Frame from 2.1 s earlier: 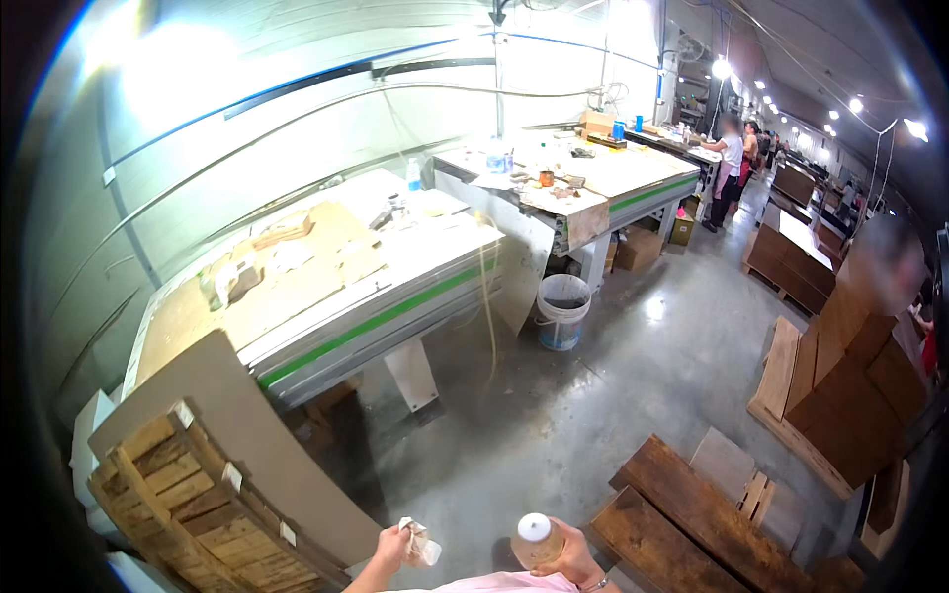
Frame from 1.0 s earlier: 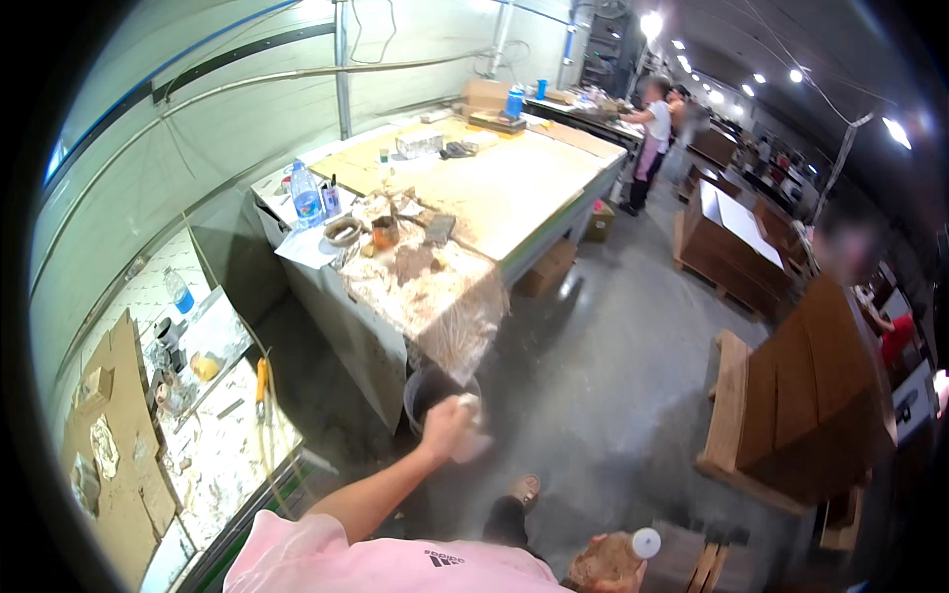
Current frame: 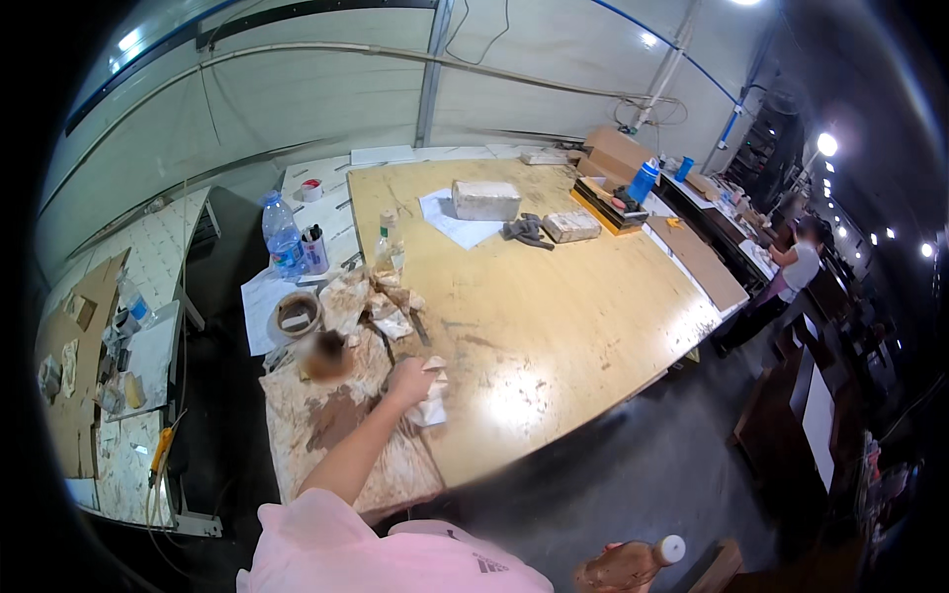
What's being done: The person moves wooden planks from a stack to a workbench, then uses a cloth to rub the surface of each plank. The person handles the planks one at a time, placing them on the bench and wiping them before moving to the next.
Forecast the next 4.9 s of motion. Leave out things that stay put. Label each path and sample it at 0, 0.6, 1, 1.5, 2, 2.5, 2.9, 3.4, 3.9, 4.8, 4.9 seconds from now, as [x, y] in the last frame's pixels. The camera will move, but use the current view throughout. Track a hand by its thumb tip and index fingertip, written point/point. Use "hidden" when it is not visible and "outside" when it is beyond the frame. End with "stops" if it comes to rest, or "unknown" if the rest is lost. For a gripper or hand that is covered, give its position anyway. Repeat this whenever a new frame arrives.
small white cloth: [430, 397] [412, 312] [402, 321] stops
white-capped bottle of amber liquid: [626, 565] [547, 313] [453, 242] [427, 244] stops
left hand: [435, 368]/[432, 365] [396, 294]/[384, 269] [500, 428]/[498, 407] [500, 422]/[498, 404] [479, 399]/[481, 398] outside outside outside outside outside outside
right hand: [602, 560]/[624, 536] [547, 364]/[549, 325] [448, 273]/[448, 251] [435, 279]/[440, 254] [438, 351]/[426, 335] [531, 521]/[521, 515] [490, 555]/[493, 553] outside outside [217, 520]/[218, 516] [194, 485]/[193, 473]

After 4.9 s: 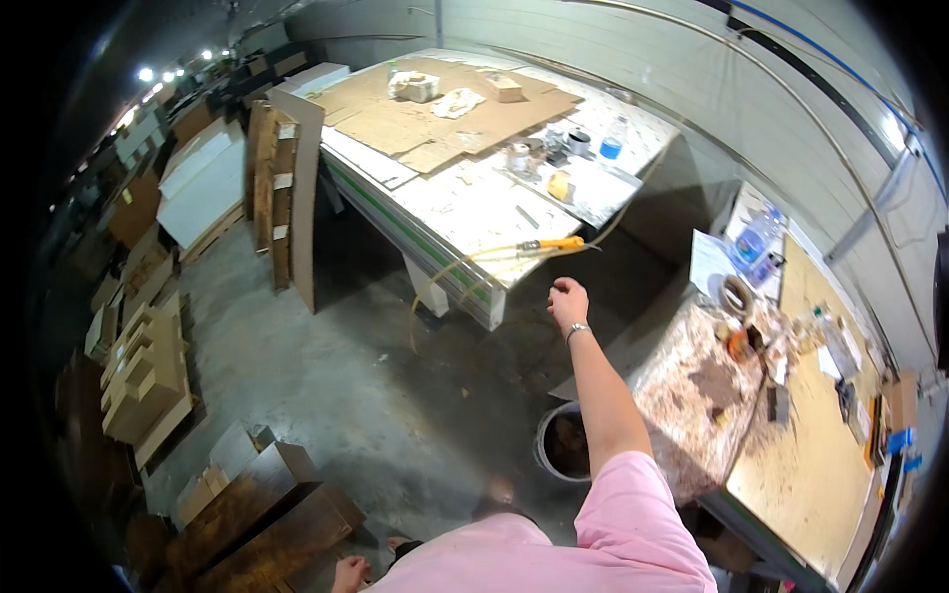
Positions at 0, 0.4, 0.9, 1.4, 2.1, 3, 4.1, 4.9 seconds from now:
yellow air blow gun with hose: [559, 243] [564, 245] [580, 247] [356, 396] outside [281, 578] outside outside
left hand: [365, 560]/[366, 562] [377, 585]/[377, 589] [386, 553]/[386, 554] [413, 470]/[386, 442] outside [286, 578]/[287, 575] outside outside
right hand: [552, 289]/[556, 282] [532, 250]/[530, 246] [541, 270]/[537, 262] [396, 473]/[374, 476] [416, 556]/[428, 544] outside outside outside

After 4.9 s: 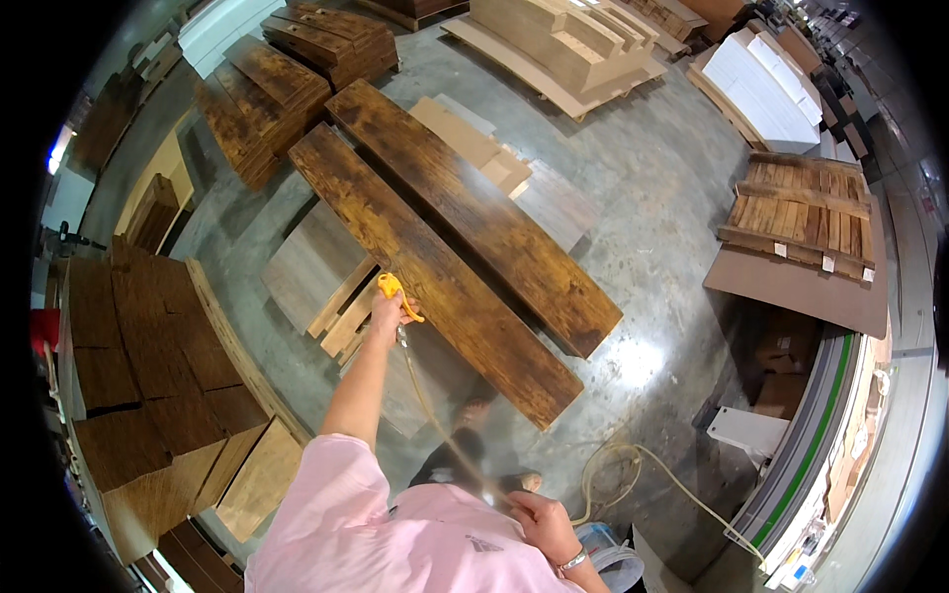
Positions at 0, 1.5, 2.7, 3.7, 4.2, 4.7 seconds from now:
yellow air blow gun with hose: [393, 291] [325, 433] [274, 231] [261, 181] [253, 185] [292, 261]
left hand: [397, 293]/[398, 290] [322, 427]/[335, 429] [274, 229]/[279, 231] [264, 181]/[268, 182] [258, 187]/[260, 189] [295, 265]/[296, 269]
right hand: [516, 509]/[513, 495] outside [235, 421]/[236, 404] [238, 399]/[244, 379] [241, 405]/[243, 384] [258, 449]/[257, 431]

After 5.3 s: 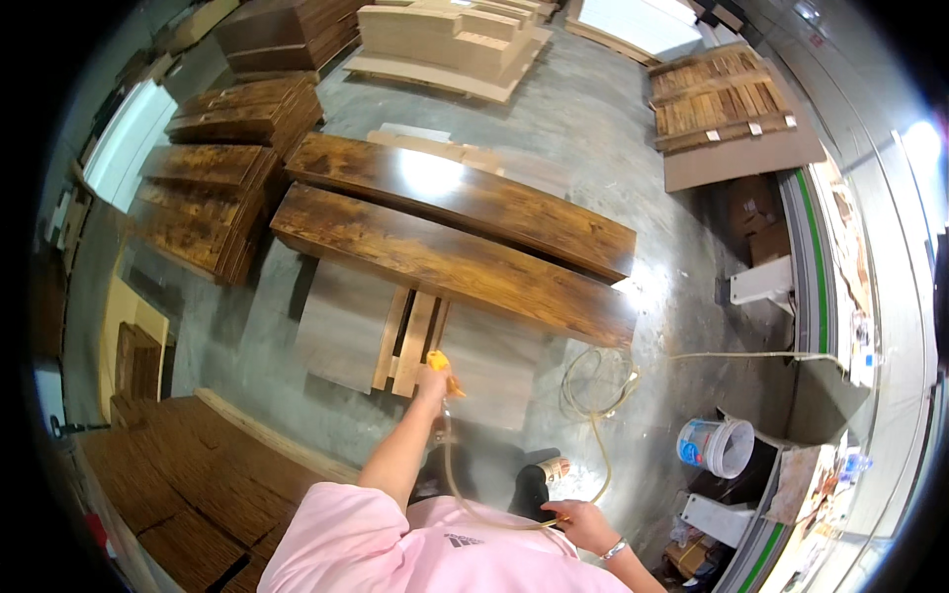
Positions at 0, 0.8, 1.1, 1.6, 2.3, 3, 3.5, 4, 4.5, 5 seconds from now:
yellow air blow gun with hose: [439, 365] [614, 424] [646, 395] [666, 265] [726, 269] [852, 373] [846, 338] [842, 323] stops
left hand: [449, 367]/[450, 368] [619, 431]/[618, 431] [655, 402]/[653, 401] [677, 276]/[674, 273] [739, 274]/[734, 272] [781, 339]/[775, 339] [741, 349]/[734, 347] [750, 353]/[742, 351] [729, 367]/[721, 366] [727, 381]/[719, 380]
right hand: [561, 520]/[545, 506] [676, 554]/[676, 546] [707, 528]/[707, 522] [755, 416]/[754, 412] [770, 386]/[768, 380] [839, 385]/[839, 387] [845, 364]/[847, 361] [841, 346]/[840, 343] [840, 350]/[845, 345] [847, 340]/[852, 334]

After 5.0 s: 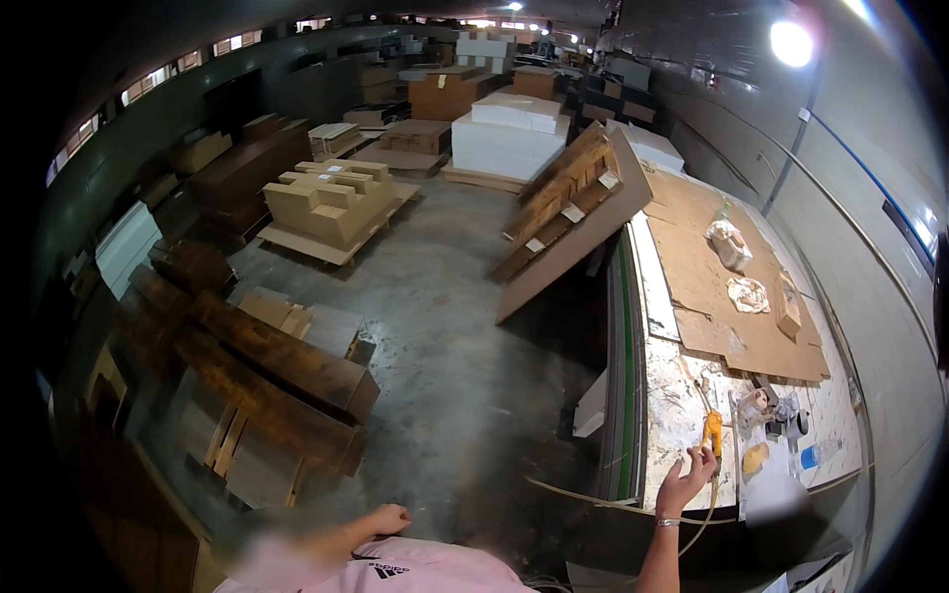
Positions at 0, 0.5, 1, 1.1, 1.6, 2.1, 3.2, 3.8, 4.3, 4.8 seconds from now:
bundle of long dark brown wooden planks: [264, 394] [264, 394] [264, 394] [264, 394] [264, 394] [275, 410] [280, 423] [272, 426] [266, 414] [272, 462]
left hand: [409, 524]/[406, 520] [327, 542]/[329, 542] [279, 559]/[283, 562] [288, 555]/[291, 557] [275, 515]/[278, 520] [258, 420]/[265, 434] [281, 451]/[293, 463] [234, 416]/[242, 431] [226, 407]/[233, 419] [226, 450]/[245, 454]
right hand: [679, 465]/[689, 451] [484, 557]/[483, 552] [474, 564]/[474, 561] [470, 546]/[469, 545] [359, 436]/[358, 440] [378, 435]/[377, 444] [408, 474]/[408, 475] [375, 476]/[390, 471] [364, 472]/[377, 467] [317, 524]/[356, 523]

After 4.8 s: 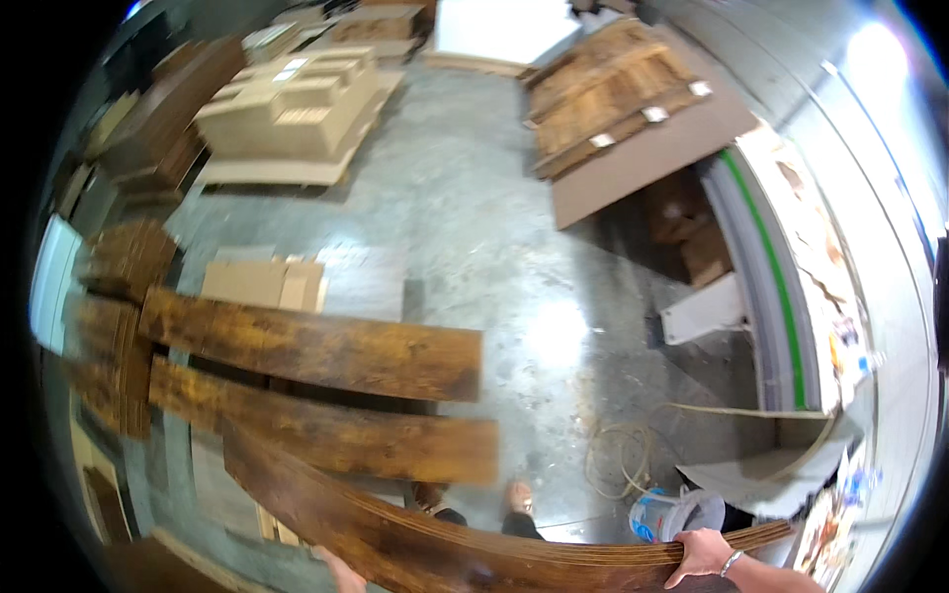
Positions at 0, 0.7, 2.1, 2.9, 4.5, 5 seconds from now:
bundle of long dark brown wooden planks: [460, 551] outside hidden hidden hidden outside
left hand: [313, 539]/[334, 524] [487, 514]/[507, 502] outside outside outside unknown
right hand: [664, 584]/[679, 549] outside unknown

